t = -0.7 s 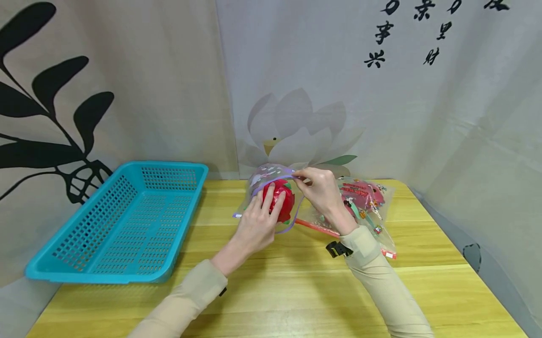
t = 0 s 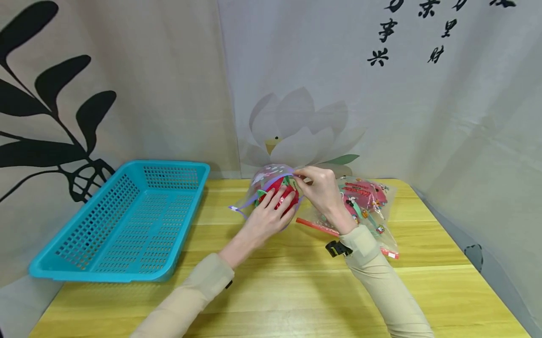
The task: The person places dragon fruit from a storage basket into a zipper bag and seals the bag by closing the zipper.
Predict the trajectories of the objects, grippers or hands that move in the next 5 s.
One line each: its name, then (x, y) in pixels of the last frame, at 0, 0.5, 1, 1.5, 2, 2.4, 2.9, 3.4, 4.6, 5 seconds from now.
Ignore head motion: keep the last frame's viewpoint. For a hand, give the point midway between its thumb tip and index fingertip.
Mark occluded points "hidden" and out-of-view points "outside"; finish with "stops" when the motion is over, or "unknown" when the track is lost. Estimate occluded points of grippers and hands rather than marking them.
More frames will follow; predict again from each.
clear floral bag with purple zipper: (271, 184) (271, 183) (271, 184) (270, 183) (271, 183) (271, 182) (275, 182) (279, 184) stops
red toy dragon fruit: (282, 193) (280, 192) (286, 201) (284, 202) (287, 197) (284, 193) (287, 193) (287, 205) stops
left hand: (280, 213) (281, 216) (278, 218) (277, 217) (281, 211) (282, 209) (283, 208) (262, 205) (244, 203) (244, 203)
right hand: (288, 175) (291, 173) (294, 173) (293, 174) (293, 173) (292, 173) (297, 171) (301, 172) (305, 211) (307, 210)

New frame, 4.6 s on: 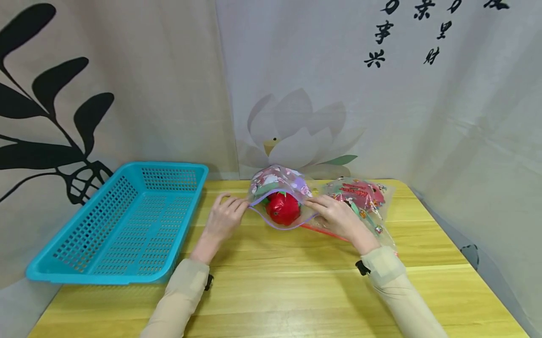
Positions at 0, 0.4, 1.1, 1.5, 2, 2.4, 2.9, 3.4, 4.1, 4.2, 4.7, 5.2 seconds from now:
clear floral bag with purple zipper: (279, 187) (280, 187) (278, 186) (278, 187) (281, 191) (283, 194) (284, 194) (285, 197) (279, 198) stops
red toy dragon fruit: (284, 207) (284, 207) (283, 201) (284, 200) (291, 207) (294, 214) stops
left hand: (242, 203) (242, 203) (234, 194) (231, 194) (235, 203) (239, 211) (238, 217) (232, 220) (226, 220) stops
right hand: (303, 211) (305, 210) (309, 197) (315, 194) (319, 197) (318, 207) (259, 218) (238, 220) (254, 218) (260, 217) (285, 217) (297, 216)

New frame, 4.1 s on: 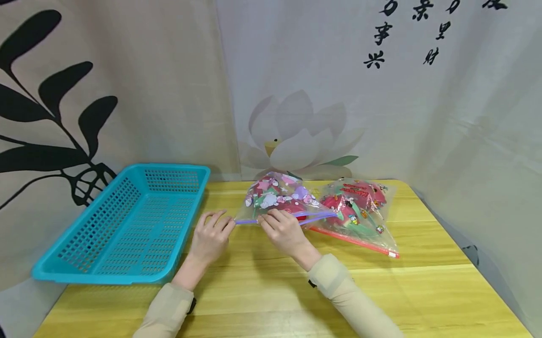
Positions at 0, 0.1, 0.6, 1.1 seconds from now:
right hand: (255, 218) (261, 217) (286, 217) (298, 216)

